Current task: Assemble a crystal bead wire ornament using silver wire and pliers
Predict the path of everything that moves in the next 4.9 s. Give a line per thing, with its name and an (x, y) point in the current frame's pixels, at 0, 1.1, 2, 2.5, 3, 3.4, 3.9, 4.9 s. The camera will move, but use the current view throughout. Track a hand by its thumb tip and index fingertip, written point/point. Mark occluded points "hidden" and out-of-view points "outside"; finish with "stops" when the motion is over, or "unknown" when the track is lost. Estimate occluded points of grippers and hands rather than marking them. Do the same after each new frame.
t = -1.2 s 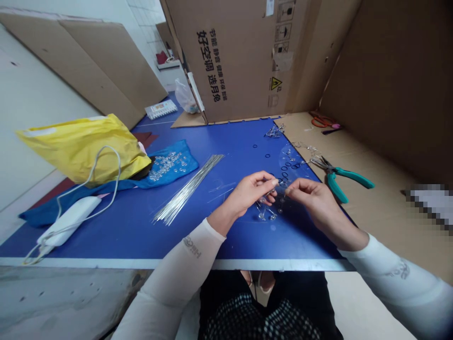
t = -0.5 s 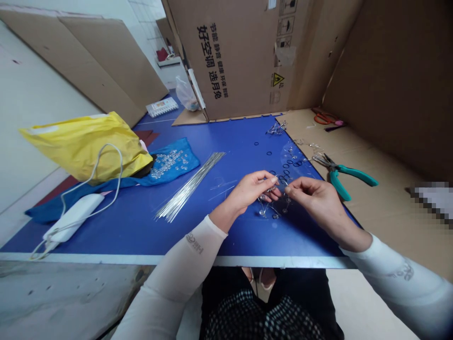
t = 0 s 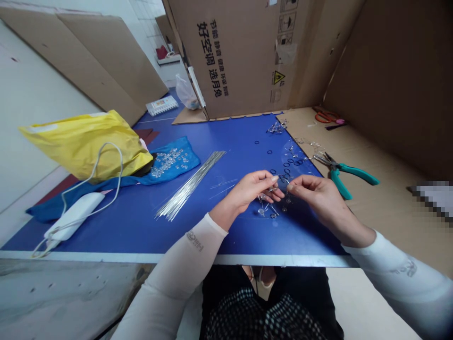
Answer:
left hand: (280, 176)/(276, 186) (282, 185)/(279, 187) (279, 189)/(280, 189) (276, 187)/(277, 187) (276, 189)/(279, 190) (274, 184)/(273, 185) (273, 178)/(270, 178) (274, 183)/(274, 181)
right hand: (287, 187)/(292, 194) (288, 186)/(293, 192) (288, 185)/(292, 192) (287, 182)/(291, 189) (288, 183)/(288, 182) (288, 184)/(289, 184) stops

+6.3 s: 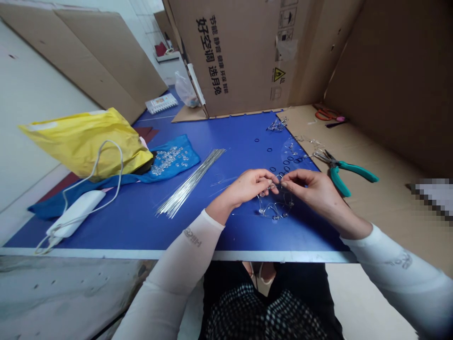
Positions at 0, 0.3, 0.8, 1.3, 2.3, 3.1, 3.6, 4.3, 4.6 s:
silver wire ornament with crystal beads: (273, 201) (272, 201) (269, 201) (267, 200) (266, 198) (268, 196) (268, 194) (258, 166) (253, 170)
teal-handled pliers: (337, 168) (337, 168) (337, 168) (337, 168) (337, 168) (337, 168) (337, 168) (325, 163) (328, 166)
left hand: (271, 183)/(279, 183) (273, 187)/(279, 184) (274, 189)/(278, 186) (276, 186)/(277, 186) (278, 181)/(272, 180) (278, 177)/(271, 176) (277, 174)/(269, 173) (252, 142)/(244, 144) (245, 151)/(239, 152)
right hand: (281, 181)/(282, 184) (284, 181)/(284, 185) (283, 182)/(281, 184) (280, 181)/(279, 175) (279, 182)/(278, 183) (279, 182)/(278, 185) (278, 176)/(277, 181) (317, 170)/(322, 163) (325, 171)/(328, 169)

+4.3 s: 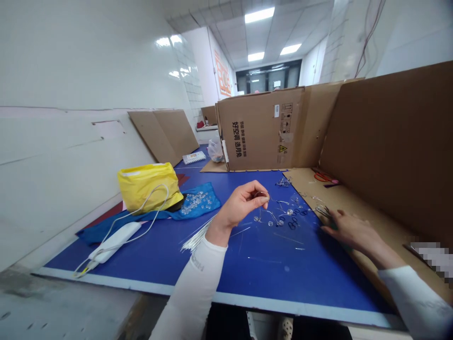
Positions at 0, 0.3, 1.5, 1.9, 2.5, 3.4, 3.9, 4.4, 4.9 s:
silver wire ornament with crystal beads: (274, 213) (272, 215) (274, 221) (278, 228) (282, 236) (285, 241) (285, 243) (283, 240) (284, 238)
teal-handled pliers: (328, 217) (333, 220) (328, 241) (331, 244) (337, 249) (338, 252) (331, 249) (325, 246) (315, 235)
left hand: (271, 199)/(265, 199) (268, 204)/(264, 204) (275, 233)/(277, 239) (281, 241)/(281, 245) (286, 252)/(286, 257) (288, 256)/(289, 260) (286, 246)/(285, 249) (283, 246)/(283, 245) (283, 240)/(279, 239)
right hand: (323, 223)/(327, 217) (331, 224)/(335, 223) (335, 257)/(312, 229) unknown

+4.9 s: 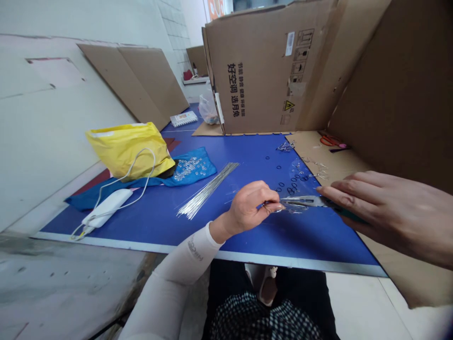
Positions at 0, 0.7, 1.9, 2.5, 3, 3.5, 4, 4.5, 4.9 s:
silver wire ornament with crystal beads: (286, 205) (284, 212) (277, 208) (276, 204) (272, 203) (270, 203) (272, 204) (272, 206) (269, 207)
teal-handled pliers: (326, 203) (318, 196) (314, 192) (318, 192) (328, 209) (308, 214) (307, 212) stops
left hand: (284, 208)/(280, 206) (283, 199)/(275, 195) (279, 191)/(272, 192) (274, 193)/(272, 192) (272, 192)/(269, 188) (272, 186)/(267, 189) (271, 187)/(269, 190) (267, 185)/(268, 190) (268, 184)/(267, 189)
right hand: (342, 209)/(318, 194) (353, 197)/(313, 192) (335, 198)/(313, 181) (323, 196)/(311, 179) (330, 219)/(316, 195) (308, 221)/(299, 201) (307, 221)/(298, 201) stops

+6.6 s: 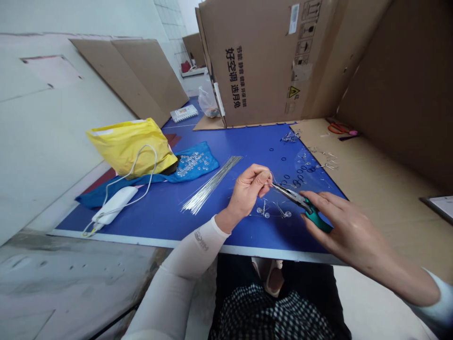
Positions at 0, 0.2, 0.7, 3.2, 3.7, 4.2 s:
silver wire ornament with crystal beads: (273, 203) (272, 203) (269, 196) (289, 236) (278, 205) (276, 203)
teal-handled pliers: (307, 206) (306, 205) (308, 208) hidden (352, 206) (320, 185)
left hand: (269, 172)/(268, 179) (269, 171)/(268, 179) (272, 171)/(269, 179) (282, 226)/(269, 238) (267, 183)/(267, 191) (267, 169)/(263, 181)

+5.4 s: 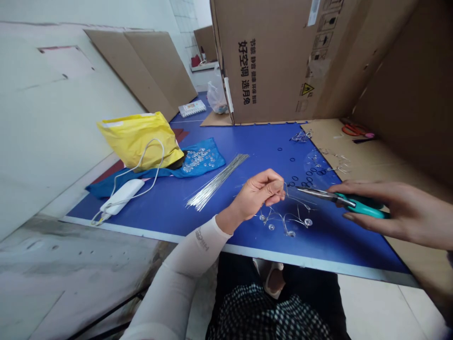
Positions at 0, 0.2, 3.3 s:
teal-handled pliers: (343, 200) (337, 206) (339, 217)
left hand: (283, 182)/(278, 191) (282, 184)/(277, 193) (291, 191)/(283, 196)
right hand: (344, 214)/(324, 194) (339, 220)/(319, 202) (342, 225)/(326, 202)

